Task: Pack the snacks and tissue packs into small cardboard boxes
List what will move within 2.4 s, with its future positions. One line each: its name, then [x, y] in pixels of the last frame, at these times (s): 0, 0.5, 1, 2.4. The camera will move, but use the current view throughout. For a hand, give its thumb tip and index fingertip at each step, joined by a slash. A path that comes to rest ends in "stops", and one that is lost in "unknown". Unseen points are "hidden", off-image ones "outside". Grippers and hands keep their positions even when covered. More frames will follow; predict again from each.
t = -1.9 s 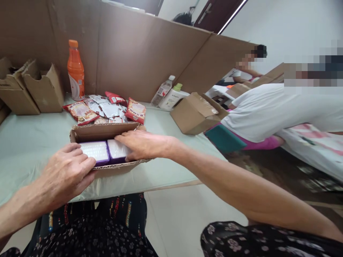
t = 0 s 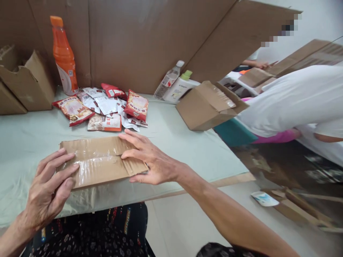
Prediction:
small taped cardboard box: [102, 163] [124, 162] [238, 144] [202, 137]
right hand: [130, 179]/[121, 159] [143, 179]/[139, 162] [259, 156]/[267, 153] [115, 166]/[112, 157]

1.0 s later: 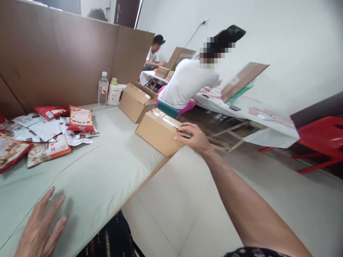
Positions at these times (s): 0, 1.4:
small taped cardboard box: [160, 133] [131, 141]
right hand: [174, 136]/[177, 132] [76, 201]/[69, 191]

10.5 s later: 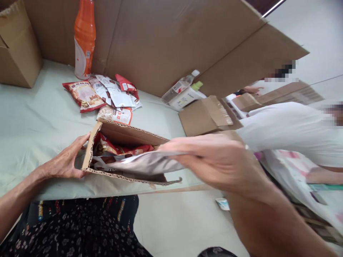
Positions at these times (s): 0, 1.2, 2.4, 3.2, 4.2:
small brown cardboard box: [129, 153] [127, 150] [125, 148] [177, 137] [194, 104]
white snack pouch: [140, 163] [120, 157] hidden hidden hidden
left hand: [88, 169]/[94, 133] [92, 173]/[92, 132] [92, 152]/[113, 141] [135, 142]/[141, 126] [126, 145]/[130, 142]
right hand: [167, 151]/[152, 158] [151, 131]/[143, 128] [143, 182]/[137, 150] [192, 153]/[194, 142] [167, 116]/[175, 106]

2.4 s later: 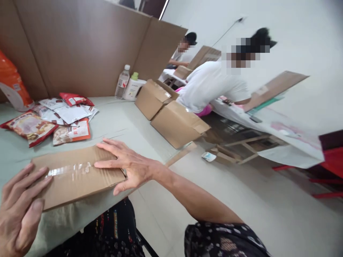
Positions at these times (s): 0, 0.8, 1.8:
small brown cardboard box: [78, 173] [133, 134] [138, 100]
left hand: [39, 198]/[52, 178] [96, 157]/[95, 141] [95, 162]/[98, 156]
right hand: [113, 196]/[95, 167] [150, 142]/[147, 132] [124, 117]/[127, 106]

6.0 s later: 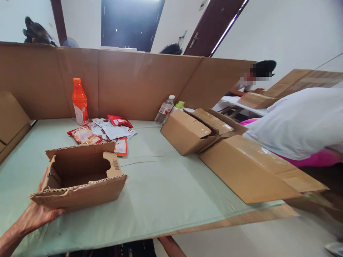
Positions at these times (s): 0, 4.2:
small cardboard box with torn flaps: [80, 178] [103, 186]
left hand: [60, 202]/[55, 177] [72, 212]/[67, 170]

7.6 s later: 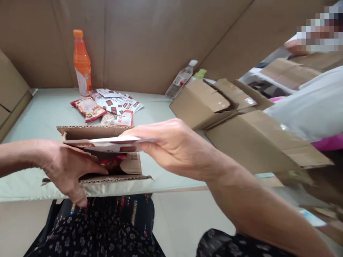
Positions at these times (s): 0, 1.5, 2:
small cardboard box with torn flaps: [102, 156] [107, 163] hidden
white snack pouch: [110, 143] [105, 157] [105, 157]
white snack pouch with brown label: [118, 104] [113, 101] [143, 65]
left hand: [86, 202]/[110, 176] [82, 181]/[92, 180] unknown
right hand: [130, 142]/[123, 155] [114, 110]/[112, 110] [146, 108]/[133, 109]

